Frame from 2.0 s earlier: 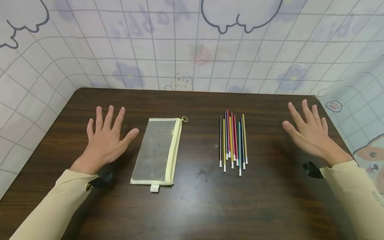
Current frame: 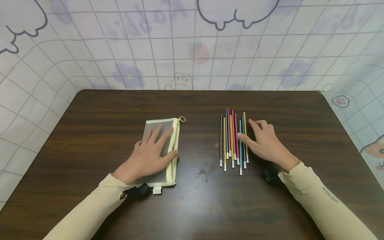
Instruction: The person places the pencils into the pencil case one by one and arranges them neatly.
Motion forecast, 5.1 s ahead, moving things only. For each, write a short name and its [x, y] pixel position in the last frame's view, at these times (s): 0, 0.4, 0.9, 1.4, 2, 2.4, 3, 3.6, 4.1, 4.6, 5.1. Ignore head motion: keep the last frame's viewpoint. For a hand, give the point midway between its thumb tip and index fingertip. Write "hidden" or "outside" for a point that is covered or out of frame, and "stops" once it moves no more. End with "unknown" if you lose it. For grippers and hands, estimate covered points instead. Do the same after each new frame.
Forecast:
yellow pencil: [246, 137] [246, 137] [247, 137] [251, 139] [250, 139] [247, 136] [241, 137] [235, 141] [218, 146] [201, 145] [190, 141]
right hand: [241, 127] [243, 130] [243, 131] [248, 135] [246, 135] [243, 132] [237, 133] [233, 137] [217, 140] [199, 140] [190, 138]

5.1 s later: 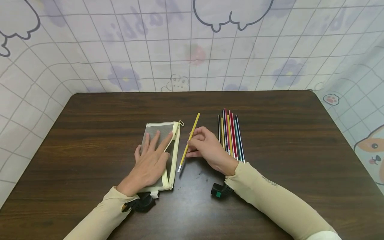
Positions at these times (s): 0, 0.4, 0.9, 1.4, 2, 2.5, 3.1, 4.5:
yellow pencil: [189, 142] [182, 146] [177, 149] [175, 150] [171, 152] hidden hidden hidden
right hand: [188, 139] [182, 142] [177, 147] [174, 152] [172, 152] [170, 155] [175, 146] [234, 118]

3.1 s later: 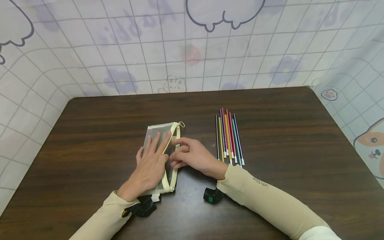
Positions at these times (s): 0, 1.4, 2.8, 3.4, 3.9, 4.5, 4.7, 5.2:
dark blue striped pencil: [238, 139] [238, 139] [238, 139] [237, 140] [238, 139] [235, 137] [233, 137] [225, 139]
right hand: [173, 147] [231, 117] [231, 126] [231, 127] [232, 127] [230, 123] [228, 123] [223, 125]

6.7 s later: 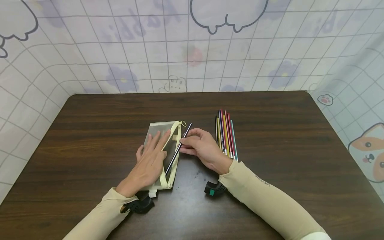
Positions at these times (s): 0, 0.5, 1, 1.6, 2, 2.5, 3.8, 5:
dark blue striped pencil: [178, 150] [172, 153] [167, 153] hidden hidden hidden hidden hidden
right hand: [184, 137] [177, 142] [170, 142] [167, 142] [167, 142] [189, 130] [226, 120] [230, 124]

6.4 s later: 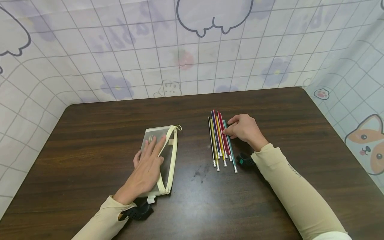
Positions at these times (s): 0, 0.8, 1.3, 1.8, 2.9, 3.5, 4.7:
teal pencil: [230, 146] [235, 144] [232, 144] [228, 143] [212, 147] [207, 150] [179, 158]
right hand: [223, 128] [226, 126] [224, 126] [222, 124] [211, 127] [204, 130] [184, 138]

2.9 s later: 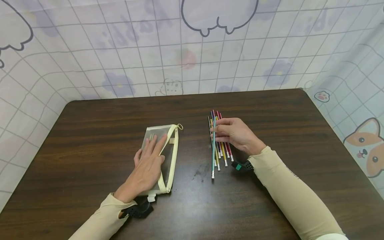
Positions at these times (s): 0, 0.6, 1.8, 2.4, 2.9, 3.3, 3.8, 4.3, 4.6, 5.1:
teal pencil: [214, 147] [209, 150] [181, 158] [177, 159] [176, 159] [175, 160] [167, 159] [159, 147] [155, 139] [155, 139]
right hand: [213, 127] [206, 130] [186, 137] [181, 139] [179, 141] [178, 142] [177, 145] [183, 136] [190, 128] [205, 115]

